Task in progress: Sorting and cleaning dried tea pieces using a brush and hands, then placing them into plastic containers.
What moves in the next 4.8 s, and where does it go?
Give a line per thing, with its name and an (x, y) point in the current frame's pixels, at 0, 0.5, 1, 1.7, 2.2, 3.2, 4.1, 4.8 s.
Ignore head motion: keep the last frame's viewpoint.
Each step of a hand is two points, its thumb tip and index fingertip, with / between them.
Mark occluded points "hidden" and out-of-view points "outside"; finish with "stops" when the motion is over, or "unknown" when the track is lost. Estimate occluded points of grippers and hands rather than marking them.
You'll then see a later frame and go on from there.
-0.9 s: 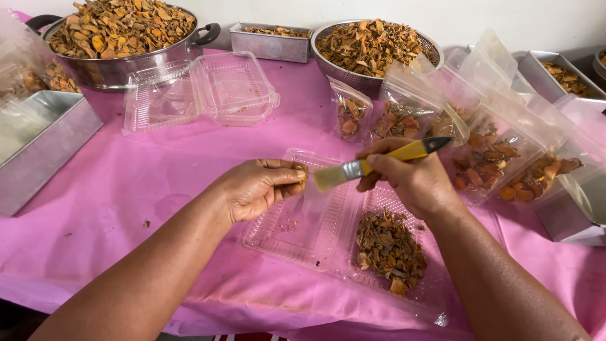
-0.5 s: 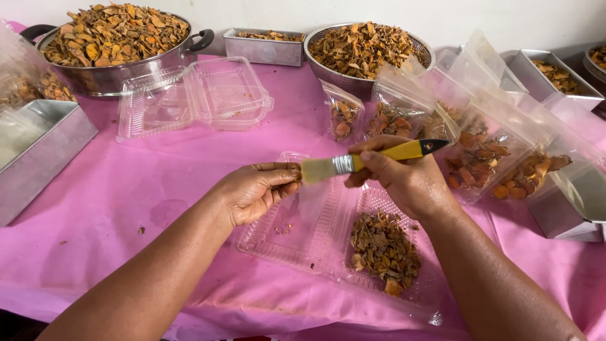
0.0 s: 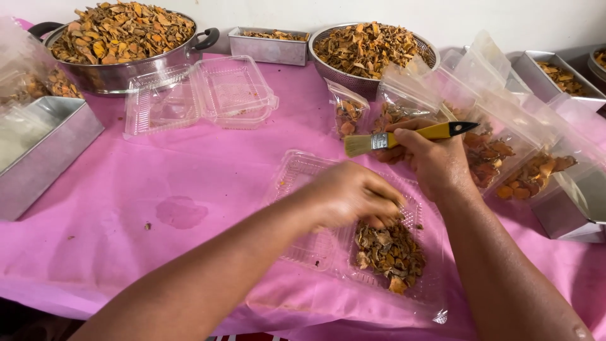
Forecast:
yellow-handled paintbrush: (407, 136) (403, 142) (396, 145) (403, 142) (429, 125) (324, 198) (300, 212) (258, 215)
clear clamshell container with tea pieces: (348, 237) (348, 228) (353, 227) (350, 227) (350, 227) (334, 233) (322, 227) (322, 227)
left hand: (396, 211)/(400, 200) (287, 176)/(293, 180) (278, 191)/(285, 188) (300, 170)/(301, 169) (388, 216)/(384, 209) (314, 310)/(337, 267) (332, 302)/(342, 232) (289, 256)/(281, 249)
right hand: (396, 131)/(389, 128) (389, 137)/(380, 131) (383, 141)/(374, 135) (387, 137)/(377, 129) (422, 120)/(411, 115) (332, 217)/(302, 197) outside (587, 199)/(585, 195)

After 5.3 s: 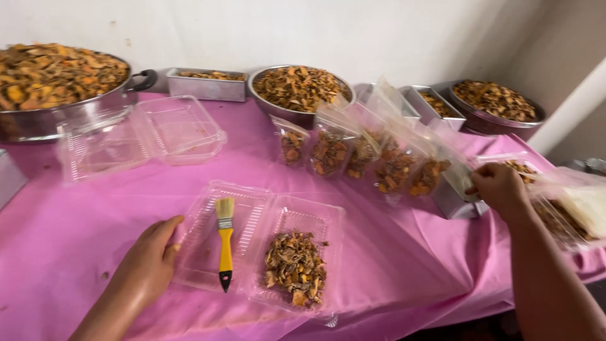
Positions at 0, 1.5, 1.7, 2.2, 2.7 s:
clear clamshell container with tea pieces: (259, 248) (280, 215) stops
empty clear zip bag: (460, 178) (242, 117) (247, 121) (286, 141) (284, 149)
left hand: (173, 248)/(180, 216) (263, 132)/(213, 84) (263, 137)/(220, 91) (304, 178)/(267, 104) (301, 197)/(286, 116)
right hand: (473, 177)/(470, 183) (292, 165)/(289, 162) (298, 168)/(295, 165) (333, 145)/(314, 149) (307, 165)/(308, 166)

